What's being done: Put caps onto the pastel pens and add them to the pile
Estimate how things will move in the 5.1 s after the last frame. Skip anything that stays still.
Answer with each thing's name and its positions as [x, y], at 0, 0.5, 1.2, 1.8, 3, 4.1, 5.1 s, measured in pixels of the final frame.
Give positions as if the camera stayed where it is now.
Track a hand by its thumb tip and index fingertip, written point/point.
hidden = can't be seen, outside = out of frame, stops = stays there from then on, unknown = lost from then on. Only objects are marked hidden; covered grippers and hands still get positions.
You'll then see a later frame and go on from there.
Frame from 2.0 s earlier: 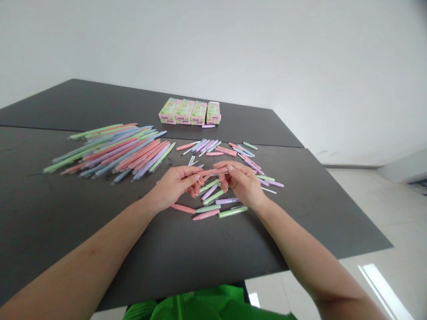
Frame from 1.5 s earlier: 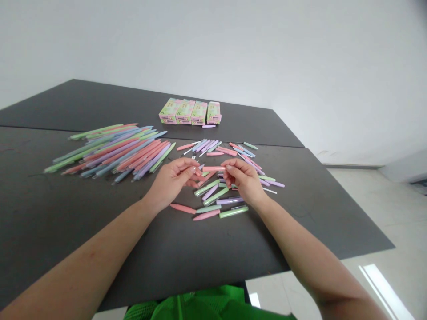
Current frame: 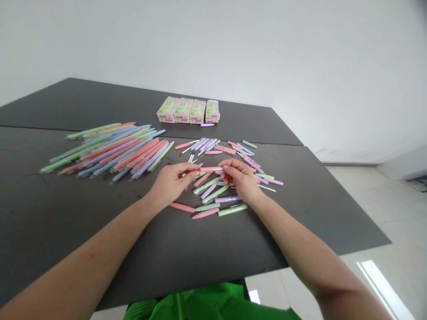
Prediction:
pink pen barrel: [210, 169] [211, 169] [210, 171] [208, 171] [187, 164] [175, 165] [170, 174]
white pen refill: hidden hidden hidden hidden hidden [187, 166] [174, 158]
left hand: [199, 174]/[200, 171] [199, 173]/[200, 173] [202, 174]/[201, 174] [202, 173]/[200, 172] [182, 153]/[185, 162] [171, 149]/[177, 154] [156, 144]/[157, 156]
right hand: [223, 167]/[219, 167] [224, 167]/[221, 168] [221, 169]/[217, 169] [219, 169]/[215, 171] [232, 163]/[230, 161] [197, 163]/[195, 165] [193, 162]/[186, 158]

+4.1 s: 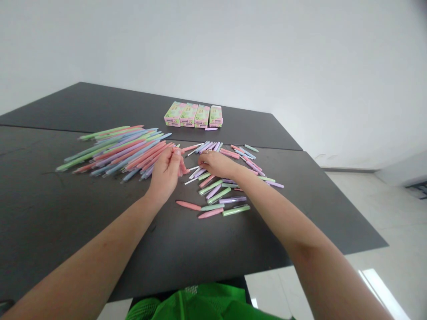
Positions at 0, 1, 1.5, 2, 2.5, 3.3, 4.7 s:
pink pen barrel: [183, 166] [178, 174] [175, 174] [209, 167] [213, 168] [207, 162] [211, 166]
white pen refill: [193, 168] [181, 160] [177, 165] [222, 155] [230, 157] [228, 158] [228, 166]
left hand: [181, 151]/[185, 156] [167, 146]/[167, 158] [165, 145]/[161, 157] [196, 162]/[199, 163] [203, 168]/[204, 167] [194, 162]/[195, 162] [199, 166]/[199, 166]
right hand: [202, 164]/[200, 166] [199, 164]/[192, 160] [188, 172]/[190, 170] [220, 171]/[222, 171] [223, 172]/[224, 172] [241, 164]/[236, 169] [235, 167]/[236, 168]

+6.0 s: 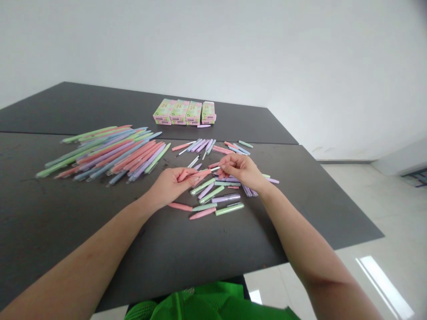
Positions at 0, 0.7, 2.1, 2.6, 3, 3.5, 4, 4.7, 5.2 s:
pink pen barrel: [200, 174] [195, 167] [195, 157] [195, 159] [191, 161] [190, 160] [182, 160] [178, 161] [175, 163]
white pen refill: [215, 169] [208, 163] [206, 148] [205, 151] [200, 150] [197, 152] [194, 154] stops
purple pen with white refill: hidden [246, 161] [246, 161] [226, 159] [206, 176] [204, 178] [217, 160] [207, 168] [202, 168]
left hand: [200, 179]/[202, 175] [192, 171]/[194, 167] [194, 162]/[197, 159] [195, 165]/[197, 165] [197, 167]/[198, 164] [197, 167]/[199, 169] [182, 165]/[186, 161] [197, 169]/[199, 165] [203, 173]/[205, 172]
right hand: [219, 167]/[220, 168] [255, 164]/[251, 164] [256, 164]/[251, 164] [234, 168]/[226, 166] [213, 181]/[206, 180] [207, 184]/[203, 182] [219, 170]/[219, 168] [207, 181]/[207, 178] [204, 178]/[204, 176]

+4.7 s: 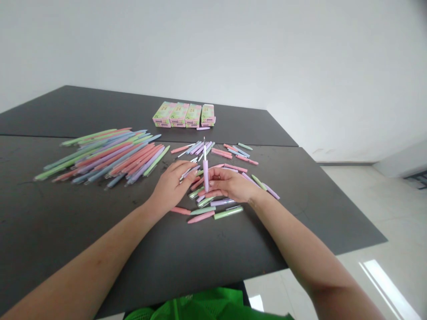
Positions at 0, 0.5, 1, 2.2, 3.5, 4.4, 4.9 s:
purple pen with white refill: [206, 171] [200, 171] [209, 175] [182, 164] [185, 167] stops
teal pen cap: [246, 147] [246, 147] [246, 147] [246, 147] hidden [236, 147] hidden
left hand: [195, 172]/[198, 168] [201, 176]/[204, 175] [206, 185]/[208, 182] [183, 167]/[183, 165] [186, 169]/[186, 166] stops
right hand: [206, 185]/[205, 182] [203, 181]/[203, 179] [222, 159]/[221, 161] [231, 159]/[222, 158] [245, 148]/[236, 143] [240, 160]/[235, 155] [230, 157]/[228, 153]

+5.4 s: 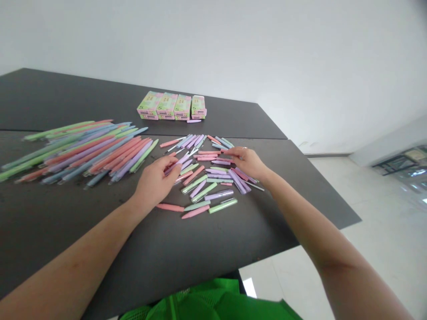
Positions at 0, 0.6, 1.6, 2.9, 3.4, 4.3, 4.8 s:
purple pen cap: hidden hidden hidden hidden [242, 170] [254, 154] hidden
right hand: [233, 157]/[222, 155] [220, 159]/[214, 157] [233, 164]/[230, 161] [233, 161]/[230, 160] [238, 176]/[244, 168] [253, 147]/[252, 155] [242, 157]/[243, 160]

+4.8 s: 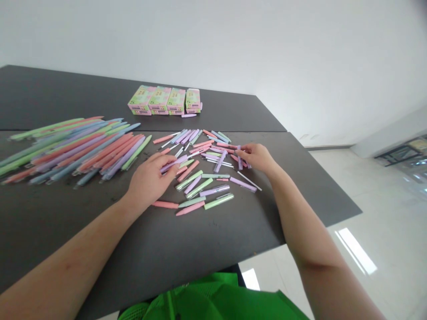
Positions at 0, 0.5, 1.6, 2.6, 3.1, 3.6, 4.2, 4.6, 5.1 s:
purple pen with white refill: [175, 164] [175, 161] [163, 155] [154, 152] [157, 154] [171, 161] [178, 171] stops
left hand: [177, 166]/[178, 163] [177, 164]/[178, 162] [165, 157]/[166, 153] [155, 154]/[156, 152] [158, 156]/[161, 154] [166, 165]/[168, 163] [175, 173]/[177, 174] stops
right hand: [238, 151]/[240, 155] [208, 184]/[197, 183] [217, 164]/[207, 158] [198, 182]/[185, 180] [209, 168]/[196, 168] [204, 151]/[191, 152] [180, 159]/[164, 161] [191, 156]/[181, 156] [188, 157]/[187, 158]

